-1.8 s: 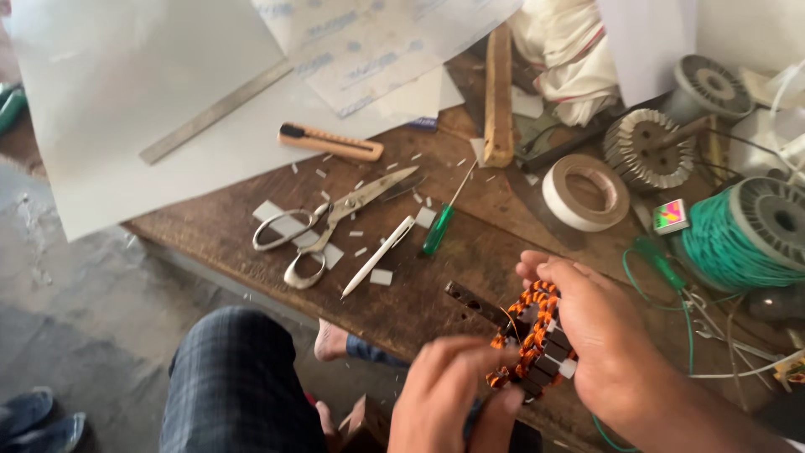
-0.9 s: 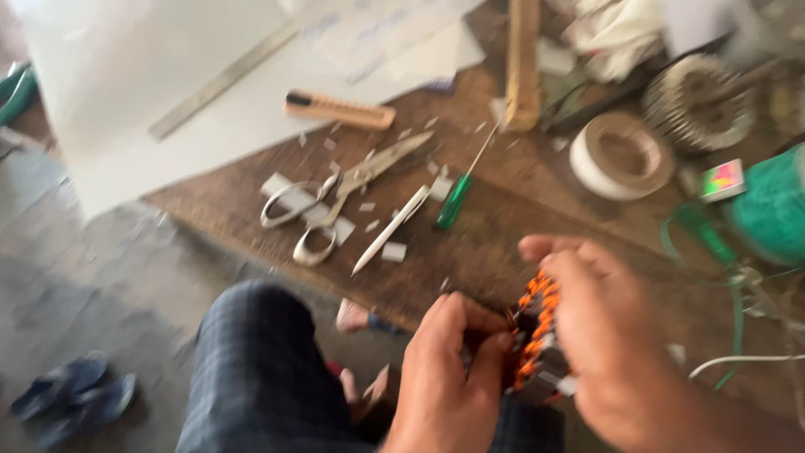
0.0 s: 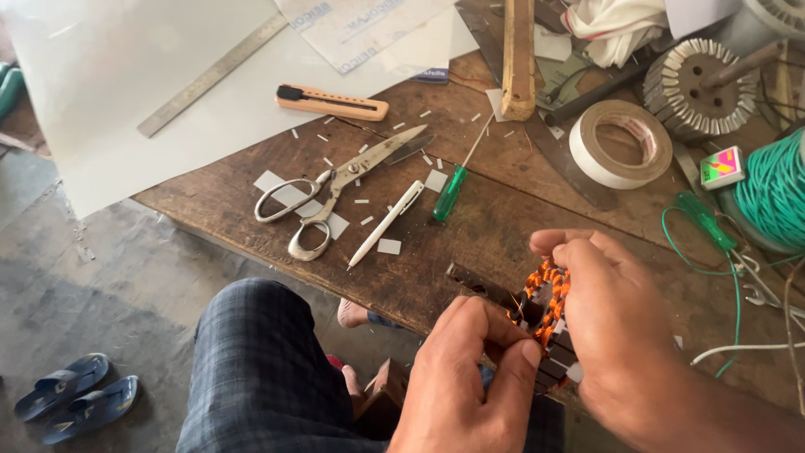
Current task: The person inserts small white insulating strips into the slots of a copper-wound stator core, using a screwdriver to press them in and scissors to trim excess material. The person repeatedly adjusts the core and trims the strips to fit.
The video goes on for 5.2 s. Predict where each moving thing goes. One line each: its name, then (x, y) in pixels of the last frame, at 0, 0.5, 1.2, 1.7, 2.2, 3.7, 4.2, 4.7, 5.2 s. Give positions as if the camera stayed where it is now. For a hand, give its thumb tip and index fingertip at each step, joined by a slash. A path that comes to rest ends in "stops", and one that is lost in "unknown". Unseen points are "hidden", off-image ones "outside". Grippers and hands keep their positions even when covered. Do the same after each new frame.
copper-wound stator core: (545, 321) (542, 316) (541, 348) (513, 347) (492, 341) (460, 343) (446, 339) (442, 340) (433, 335)
white pen: (386, 224) (404, 207) (566, 363) (544, 366) (528, 359) (496, 371) (481, 378) (475, 384) (389, 422)
left hand: (532, 350)/(512, 346) (373, 226)/(357, 226) (465, 437)/(499, 398) outside/(468, 398) (426, 435)/(454, 381) (400, 405)/(415, 368) (391, 418)/(412, 365) (392, 423)/(417, 366) (352, 446)/(381, 398)
right hand: (565, 256)/(543, 250) (573, 250)/(551, 244) (583, 288)/(561, 278) (557, 290)/(535, 278) (533, 287)/(514, 277) (501, 292)/(478, 287) (486, 287)/(466, 280) (483, 286)/(464, 278) (475, 284)/(457, 275)

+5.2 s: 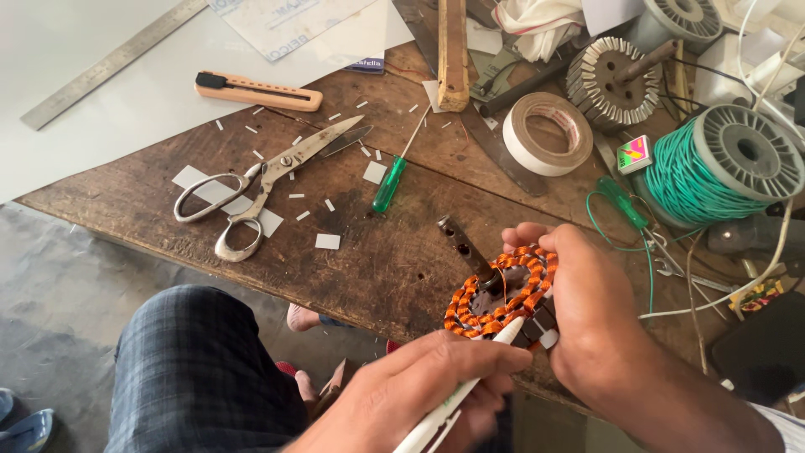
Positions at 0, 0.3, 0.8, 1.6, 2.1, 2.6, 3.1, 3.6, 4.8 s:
copper-wound stator core: (504, 299) (506, 291) (521, 334) (523, 329) (525, 326) (526, 312) (517, 283) (511, 279) (537, 324)
white pen: (453, 400) (452, 410) (535, 243) (649, 230) (664, 239) (611, 180) (399, 207) (396, 164) (396, 164)
left hand: (485, 424)/(521, 364) (501, 375)/(505, 333) (525, 323)/(493, 289) (602, 304)/(594, 259) (594, 305)/(603, 282) (598, 277)/(560, 247) (450, 242)/(445, 232) (531, 334)/(494, 273) (536, 368)/(526, 357)
right hand: (550, 239)/(524, 233) (544, 237)/(520, 231) (535, 226)/(512, 223) (536, 302)/(512, 237) (531, 271)/(529, 253) (530, 274)/(507, 256) (534, 210)/(512, 204) (533, 208)/(515, 204) (546, 206)/(523, 216)

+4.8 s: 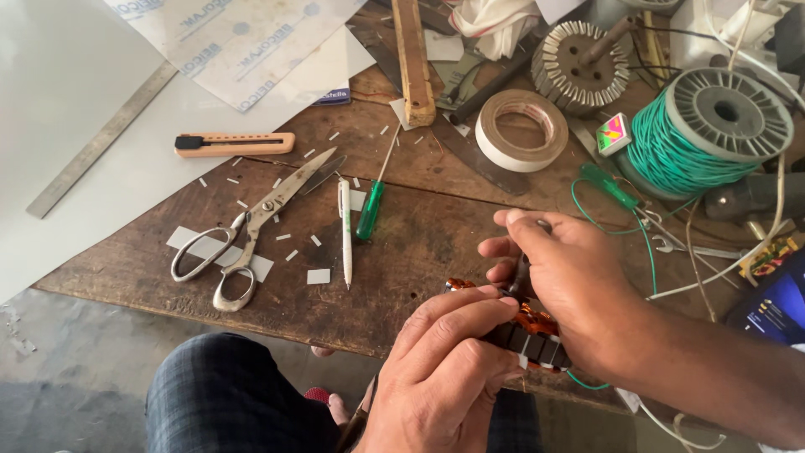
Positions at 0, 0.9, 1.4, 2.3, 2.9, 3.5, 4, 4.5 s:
copper-wound stator core: (518, 327) (519, 304) (523, 291) (543, 263) (554, 260) (555, 246) (542, 238) (540, 238)
left hand: (516, 371)/(502, 363) (537, 351)/(514, 332) (537, 334)/(510, 315) (534, 273)/(523, 263) (519, 280)/(561, 235) (523, 267)/(557, 218) (542, 259)/(529, 202) (537, 257)/(528, 192)
right hand: (514, 210)/(498, 221) (517, 186)/(498, 198) (520, 175)/(500, 187) (526, 151)/(510, 166) (518, 135)/(500, 154) (514, 123)/(496, 141) (523, 121)/(503, 140) (516, 137)/(498, 165)

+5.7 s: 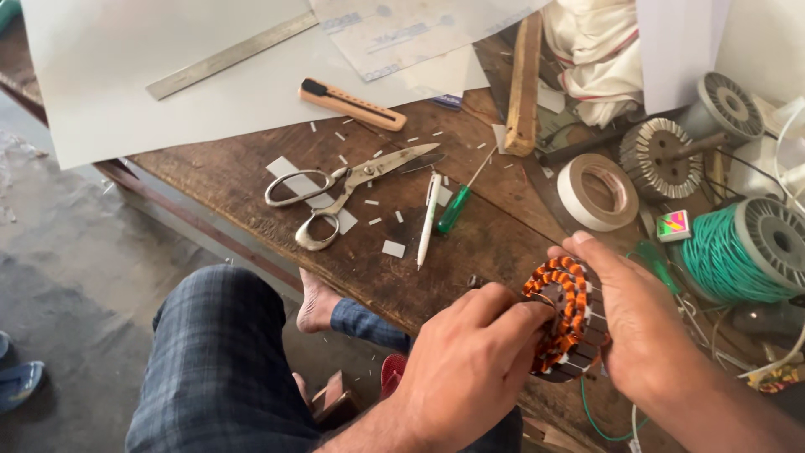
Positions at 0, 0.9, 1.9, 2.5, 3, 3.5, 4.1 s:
copper-wound stator core: (563, 317) (539, 303) (510, 304) (504, 295) (498, 278) (506, 259) (516, 248)
left hand: (530, 350)/(544, 314) (531, 405)/(539, 383) (485, 386)/(487, 376) (502, 368)/(493, 366) (470, 334)/(471, 316) (471, 337)/(490, 299) (508, 383)/(539, 358)
right hand: (584, 239)/(570, 246) (562, 233)/(544, 242) (532, 237)/(522, 242) (532, 241)/(519, 249) (568, 259)/(548, 267) (486, 270)/(465, 278) (462, 362)/(449, 365)

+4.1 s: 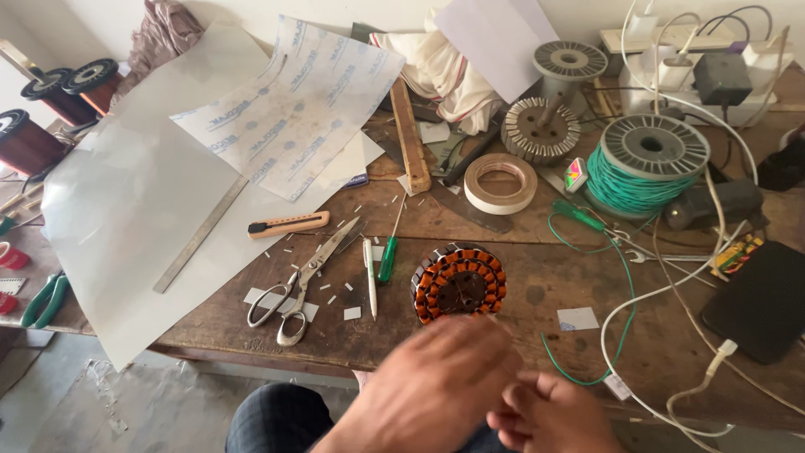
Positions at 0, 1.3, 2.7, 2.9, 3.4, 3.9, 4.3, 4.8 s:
left hand: (493, 395)/(509, 361) (430, 281)/(442, 289) (456, 287)/(445, 279) (453, 288)/(441, 281) (432, 272)/(423, 262) (438, 267)/(429, 269) (440, 297)/(439, 289) (441, 306)/(440, 289)
right hand: (510, 384)/(504, 392) (463, 280)/(460, 304) (461, 264)/(470, 277) (459, 262)/(472, 280) (453, 265)/(464, 278) (454, 268)/(467, 279) (458, 265)/(472, 276) (457, 261)/(476, 276)

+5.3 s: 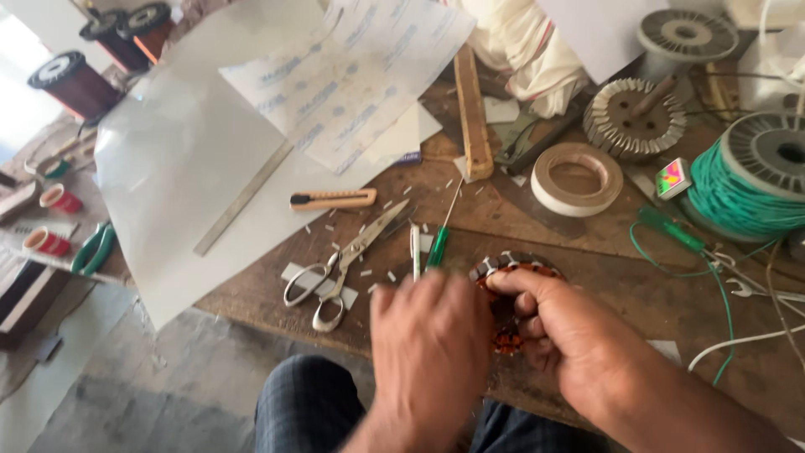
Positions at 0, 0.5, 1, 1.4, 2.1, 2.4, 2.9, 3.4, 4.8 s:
large metal scissors: (343, 260) (343, 260) (343, 260) (341, 262) (383, 303) (397, 319) (394, 316) (400, 311) (327, 269)
left hand: (481, 297)/(474, 297) (486, 290)/(472, 301) (452, 374)/(445, 363) (329, 309)/(307, 290) (344, 365)/(340, 362) (342, 380)/(334, 370) (351, 382)/(340, 365) (353, 368)/(351, 353) (483, 313)/(467, 307)
right hand: (505, 279)/(521, 293) (505, 277)/(519, 287) (511, 282)/(526, 290) (508, 282)/(521, 298) (503, 285)/(495, 291) (502, 285)/(495, 289) (501, 286)/(494, 291) (503, 286)/(495, 289) (534, 264)/(559, 278)

